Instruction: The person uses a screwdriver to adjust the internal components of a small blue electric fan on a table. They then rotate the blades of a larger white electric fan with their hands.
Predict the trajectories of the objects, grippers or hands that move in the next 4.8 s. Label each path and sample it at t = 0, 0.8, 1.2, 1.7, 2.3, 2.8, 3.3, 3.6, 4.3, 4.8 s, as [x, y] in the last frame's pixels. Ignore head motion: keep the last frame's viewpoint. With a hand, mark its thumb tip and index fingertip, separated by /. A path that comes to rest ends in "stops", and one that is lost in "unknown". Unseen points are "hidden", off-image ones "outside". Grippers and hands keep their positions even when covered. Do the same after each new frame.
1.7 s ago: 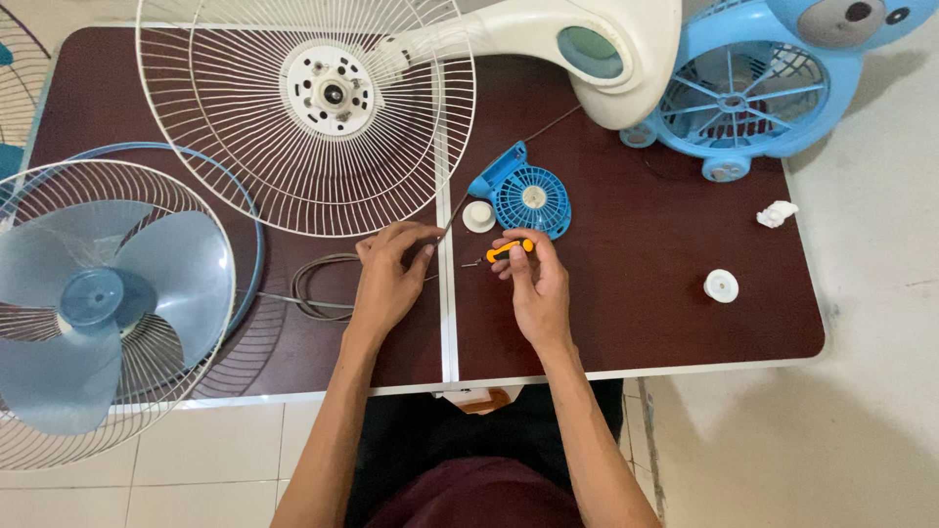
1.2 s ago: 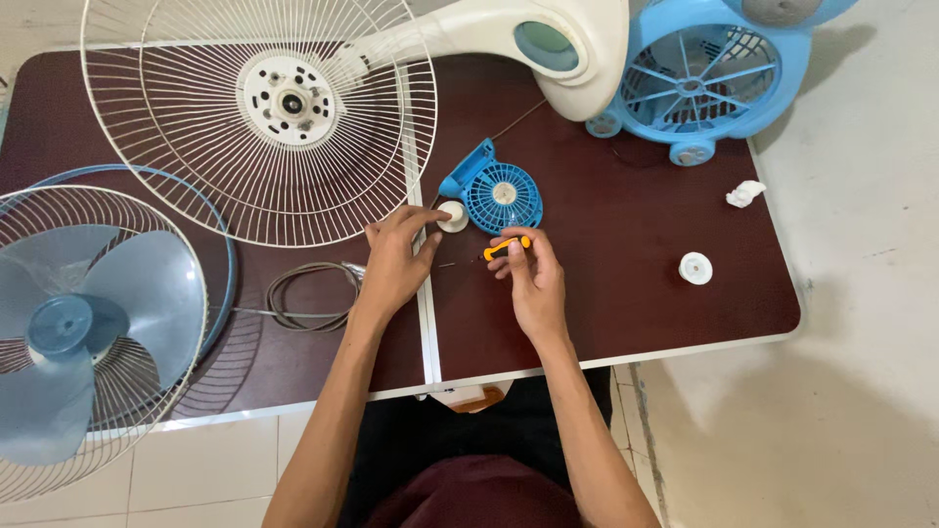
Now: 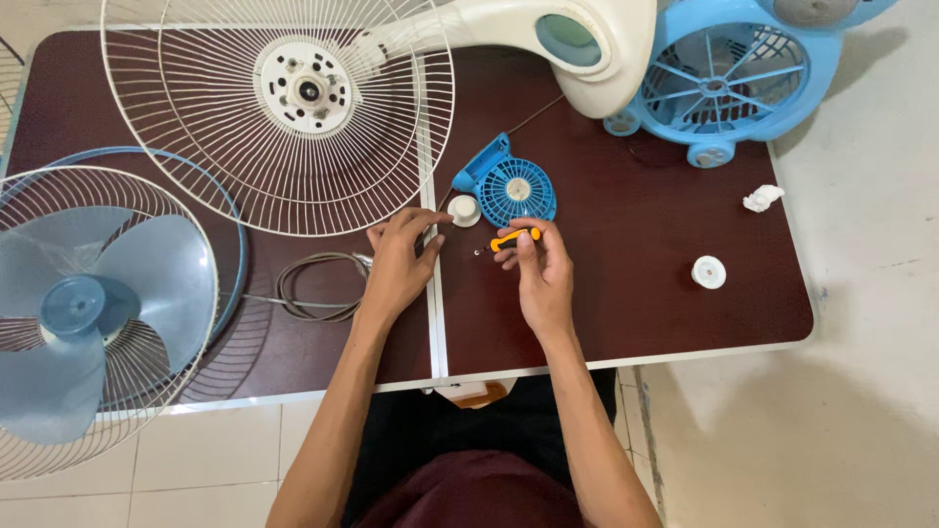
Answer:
yellow and black screwdriver: [514, 239] [553, 234] [556, 233] [563, 232] [569, 242] [565, 239] [570, 238] [575, 230] [569, 222] [571, 219]
small blue handheld fan: [511, 189] [522, 188] [530, 183] [519, 188] [509, 195] stops
small metal screw: [477, 252] [512, 245] [513, 245] [514, 250] [524, 257] [524, 256] [534, 256] [533, 252] [533, 239] [535, 238]
left hand: [441, 243]/[447, 221] [478, 205]/[489, 179] [486, 216]/[497, 195] [494, 241]/[501, 228] [495, 245]/[502, 236] [496, 247]/[501, 230] [494, 244]/[500, 214] [490, 240]/[495, 228] stops
right hand: [523, 231]/[510, 224] [567, 228]/[551, 219] [568, 227]/[553, 218] [576, 226]/[563, 216] [571, 230]/[563, 226] [573, 227]/[562, 221] [578, 227]/[567, 220] [586, 218]/[573, 209] [572, 212]/[566, 207] [579, 208]/[570, 203]

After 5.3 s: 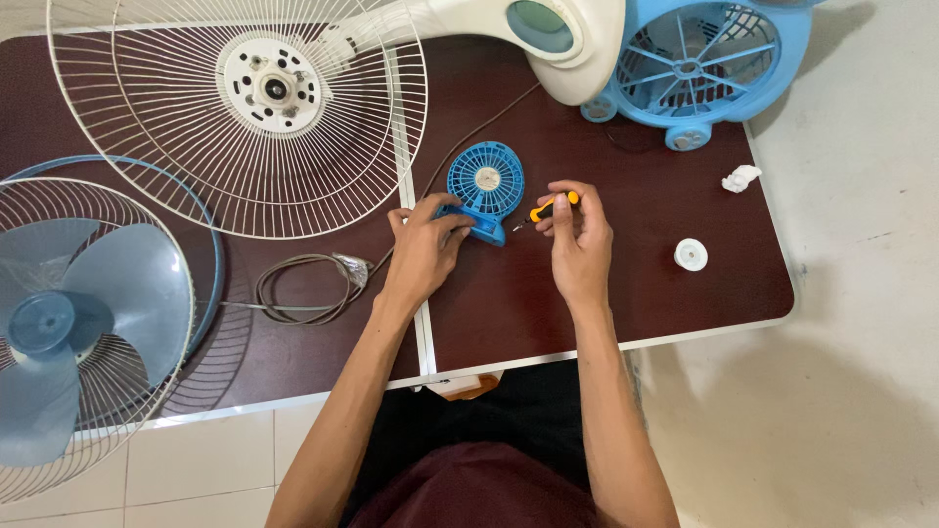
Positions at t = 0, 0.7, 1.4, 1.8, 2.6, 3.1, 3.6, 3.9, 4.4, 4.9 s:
yellow and black screwdriver: [552, 207] [534, 192] [554, 200] [605, 199] [609, 191] [599, 190] [570, 195] [556, 195] [543, 200] [586, 207]
small metal screw: [516, 227] [520, 225] [523, 223] [556, 205] [561, 197] [553, 201] [526, 207] [529, 215] [534, 227] [539, 238]
left hand: [465, 234]/[472, 226] [464, 235]/[472, 227] [465, 234]/[473, 225] [491, 234]/[495, 212] [520, 217]/[526, 194] [502, 217]/[505, 198] [483, 222]/[488, 200] [475, 225]/[480, 203] [473, 227]/[478, 204] [495, 234]/[498, 212]
right hand: [558, 194]/[548, 188] [538, 179]/[529, 173] [559, 182]/[554, 178] [611, 187]/[607, 182] [618, 183]/[611, 176] [608, 181]/[600, 174] [579, 187]/[571, 178] [565, 187]/[556, 176] [553, 190]/[543, 179] [600, 193]/[587, 194]

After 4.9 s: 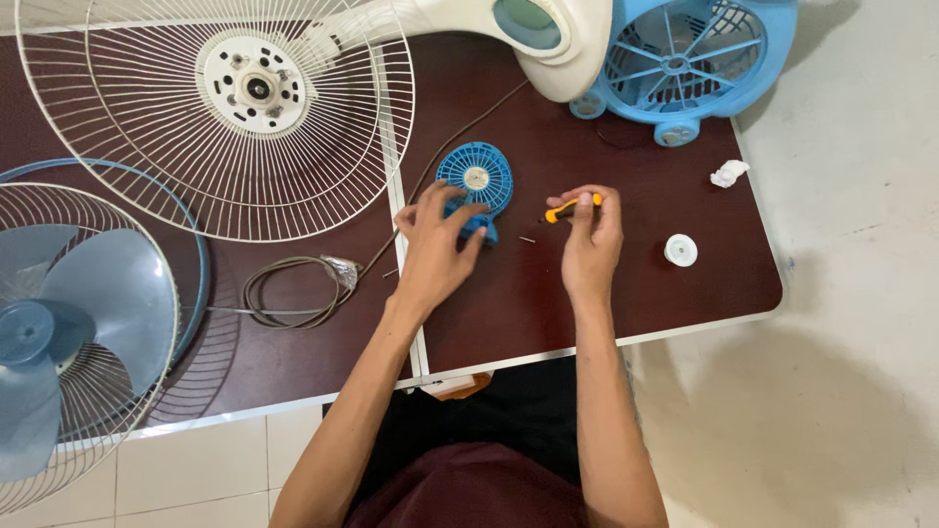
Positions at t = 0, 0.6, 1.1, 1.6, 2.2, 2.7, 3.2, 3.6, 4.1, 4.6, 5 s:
yellow and black screwdriver: [572, 207] [612, 229] [543, 228] [543, 228] [519, 218] [513, 216] [544, 202] [526, 204] [512, 203] [504, 202] [502, 200]
small metal screw: [527, 239] [513, 225] [502, 214] [500, 215] hidden hidden hidden hidden hidden hidden hidden
left hand: [482, 235]/[485, 213] [524, 233]/[530, 232] [492, 217]/[495, 213] [484, 212]/[484, 187] [476, 226]/[479, 207] [476, 227]/[475, 213] [475, 228]/[473, 222] stops
right hand: [585, 192]/[572, 193] [625, 208]/[612, 207] [511, 217]/[509, 206] [512, 217]/[512, 211] [492, 223]/[495, 220] [492, 222]/[494, 217] [533, 196]/[538, 163] [515, 200]/[525, 185] [498, 203]/[508, 186] [504, 196]/[498, 161] [499, 193]/[497, 172]

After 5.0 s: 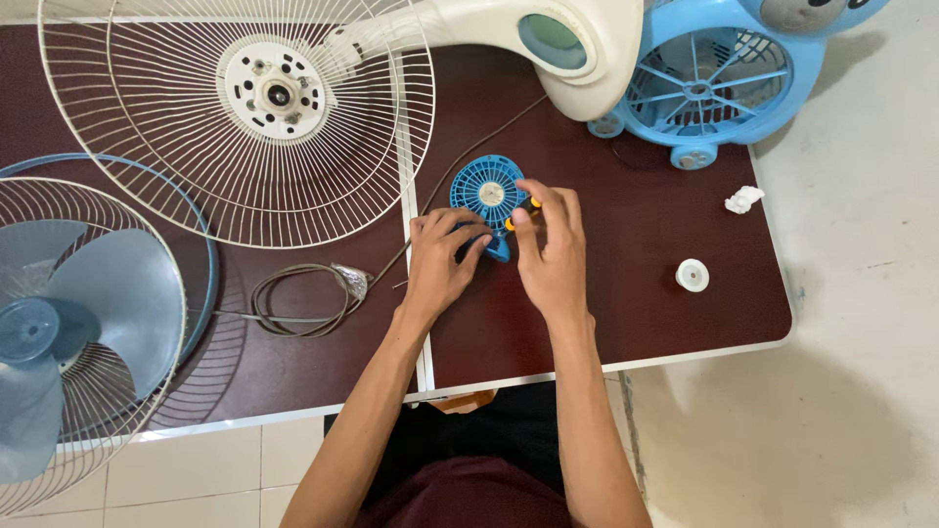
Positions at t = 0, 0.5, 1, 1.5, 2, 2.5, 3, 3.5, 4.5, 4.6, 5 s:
right hand: [518, 208]/[518, 186] [509, 212]/[527, 196] [505, 211]/[522, 200] [517, 203]/[517, 175] [519, 209]/[517, 193] [511, 215]/[513, 194] [519, 211]/[519, 187] [517, 213]/[518, 186] [522, 212]/[529, 174] [530, 211]/[531, 168] [518, 220]/[521, 191]

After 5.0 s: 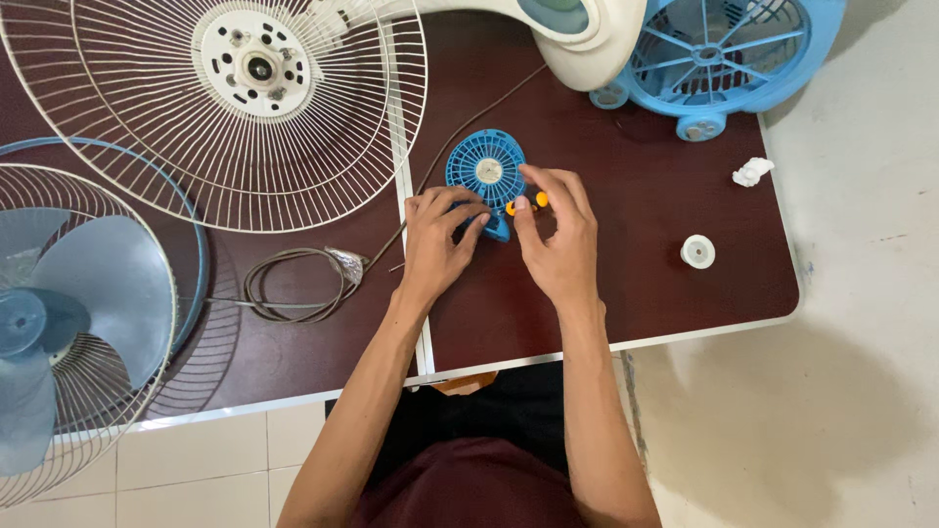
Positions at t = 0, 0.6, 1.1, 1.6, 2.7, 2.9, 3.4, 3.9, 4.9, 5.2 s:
yellow and black screwdriver: [525, 204] [522, 197] [521, 191] [514, 193] [523, 193] [526, 191] [523, 188] [519, 189] [529, 201] [507, 188]
right hand: [518, 199]/[520, 168] [513, 192]/[521, 160] [515, 192]/[522, 159] [502, 196]/[514, 169] [528, 192]/[521, 154] [516, 191]/[517, 147] [522, 188]/[526, 141] [514, 192]/[515, 153] [507, 194]/[517, 150] [511, 193]/[514, 170]

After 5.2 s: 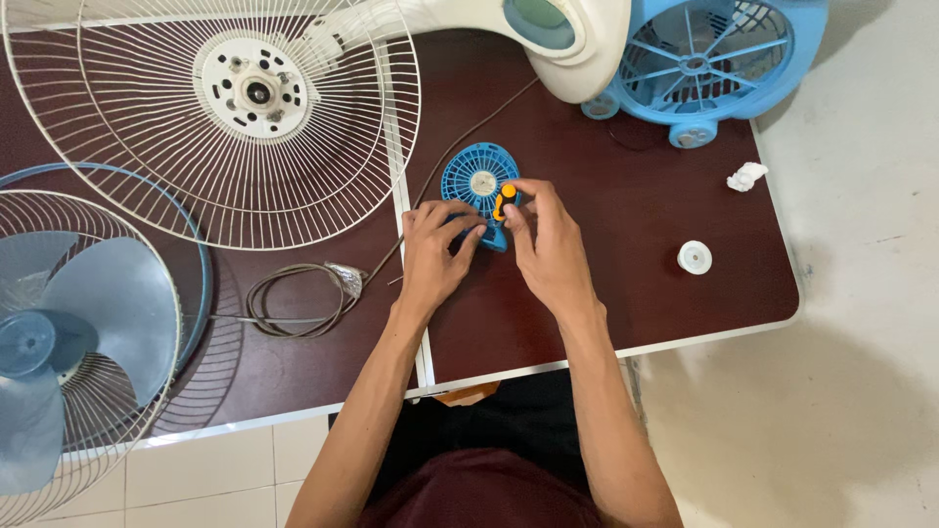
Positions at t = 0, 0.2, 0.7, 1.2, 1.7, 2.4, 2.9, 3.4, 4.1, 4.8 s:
yellow and black screwdriver: [503, 204] [503, 206] [507, 210] [510, 203] [520, 206] [514, 203] [514, 175] [518, 166] [523, 165] [524, 172]
small blue handheld fan: [480, 192] [479, 191] [479, 191] [480, 191] [478, 191] [477, 189] [473, 170] [474, 164] stops
left hand: [483, 231]/[482, 222] [483, 232]/[482, 222] [483, 231]/[482, 222] [483, 231]/[483, 222] [482, 232]/[482, 222] [485, 232]/[482, 221] [492, 217]/[485, 197] [491, 209]/[483, 190] stops
right hand: [506, 208]/[510, 186] [501, 209]/[517, 175] [504, 210]/[509, 186] [515, 200]/[508, 165] [499, 207]/[518, 186] [501, 201]/[511, 183] [500, 172]/[505, 149] [503, 155]/[517, 144] [523, 163]/[528, 133] [511, 164]/[538, 150]

